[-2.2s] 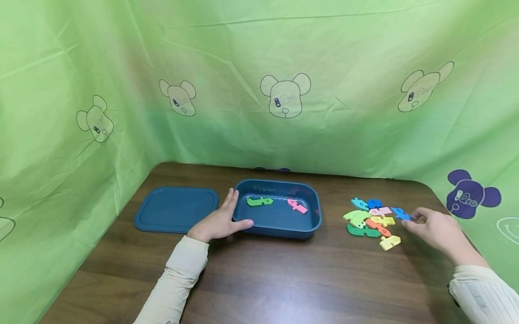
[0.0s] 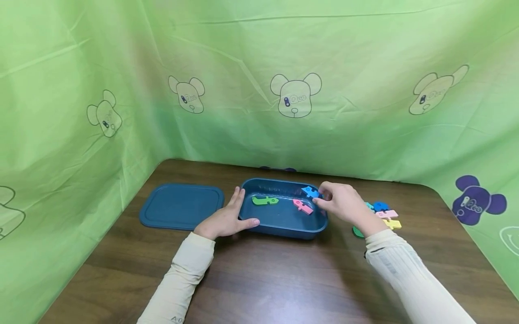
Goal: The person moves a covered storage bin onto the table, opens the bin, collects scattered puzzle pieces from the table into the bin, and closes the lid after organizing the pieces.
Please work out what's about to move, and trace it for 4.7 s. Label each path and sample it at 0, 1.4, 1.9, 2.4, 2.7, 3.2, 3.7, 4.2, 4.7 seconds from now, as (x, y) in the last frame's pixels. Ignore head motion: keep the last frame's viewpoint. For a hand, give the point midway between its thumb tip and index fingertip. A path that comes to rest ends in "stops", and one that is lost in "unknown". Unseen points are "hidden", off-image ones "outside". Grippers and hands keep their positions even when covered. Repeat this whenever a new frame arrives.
blue puzzle piece: (311, 193) (292, 193) (286, 203) stops
right hand: (331, 199) (313, 196) (309, 193) (332, 189) (358, 197) (406, 220) (414, 228) (423, 232) (423, 234)

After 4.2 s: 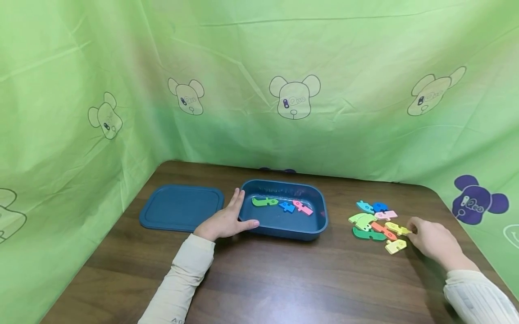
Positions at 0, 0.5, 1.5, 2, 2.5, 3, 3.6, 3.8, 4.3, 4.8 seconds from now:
yellow puzzle piece: (397, 229) (400, 229) (395, 219) (386, 215) (373, 207) (364, 202) (350, 199) (344, 199) (327, 202) (315, 207)
right hand: (423, 233) (423, 235) (416, 227) (408, 215) (396, 209) (387, 204) (373, 202) (367, 201) (350, 204) (337, 208)

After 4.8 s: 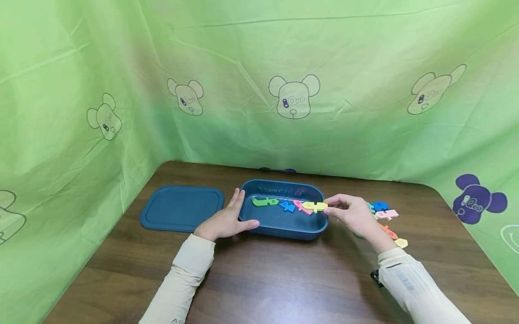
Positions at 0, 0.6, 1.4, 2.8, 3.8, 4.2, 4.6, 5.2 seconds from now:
yellow puzzle piece: (315, 206) (307, 208) (305, 210) (304, 223) stops
light pink puzzle piece: (387, 214) (387, 214) (387, 214) hidden (386, 217) (391, 222) (391, 219) (375, 210)
right hand: (337, 207) (331, 207) (328, 210) (367, 203) (407, 223) (411, 228) (410, 223) (395, 215)

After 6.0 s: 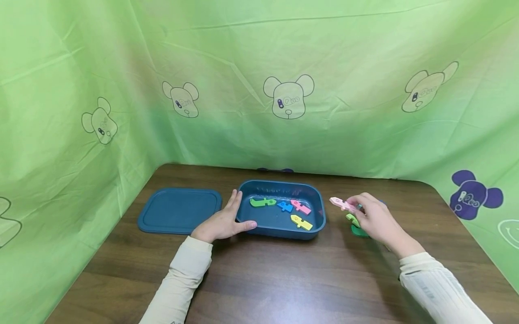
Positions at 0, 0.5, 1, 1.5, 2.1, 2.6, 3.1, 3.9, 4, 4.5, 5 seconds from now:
light pink puzzle piece: (342, 204) (324, 206) (311, 204) (305, 204) (292, 203) (283, 204) (278, 208) (281, 216) (281, 215) (286, 226) (286, 226)
right hand: (361, 207) (342, 208) (331, 206) (325, 205) (312, 204) (301, 207) (298, 210) (298, 212) (298, 212) (306, 204) (347, 200)

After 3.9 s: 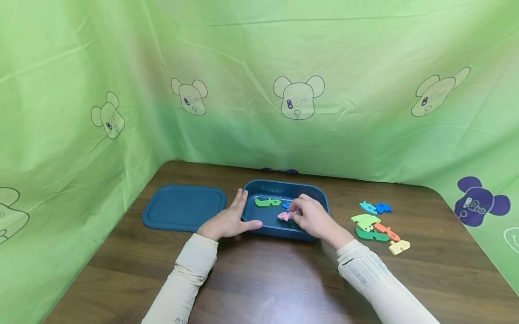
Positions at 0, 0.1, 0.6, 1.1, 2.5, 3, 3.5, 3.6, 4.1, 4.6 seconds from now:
light pink puzzle piece: (286, 216) (286, 216) (290, 226) stops
pale yellow puzzle piece: (399, 247) (399, 247) (399, 247) (399, 247) (399, 247) (403, 244) (406, 242) (407, 241) (404, 241) (398, 235)
right hand: (304, 213) (303, 213) (312, 205) (353, 202) (409, 233) unknown

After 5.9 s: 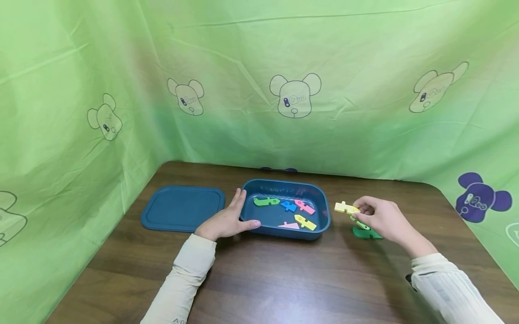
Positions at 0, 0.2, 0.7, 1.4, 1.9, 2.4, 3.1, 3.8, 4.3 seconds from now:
pale yellow puzzle piece: (346, 208) (339, 207) (332, 208) (320, 202) (302, 200) (290, 198) (287, 205) (284, 214) (284, 214)
right hand: (366, 214) (359, 212) (350, 211) (338, 206) (321, 204) (309, 202) (304, 207) (321, 196) (368, 205)

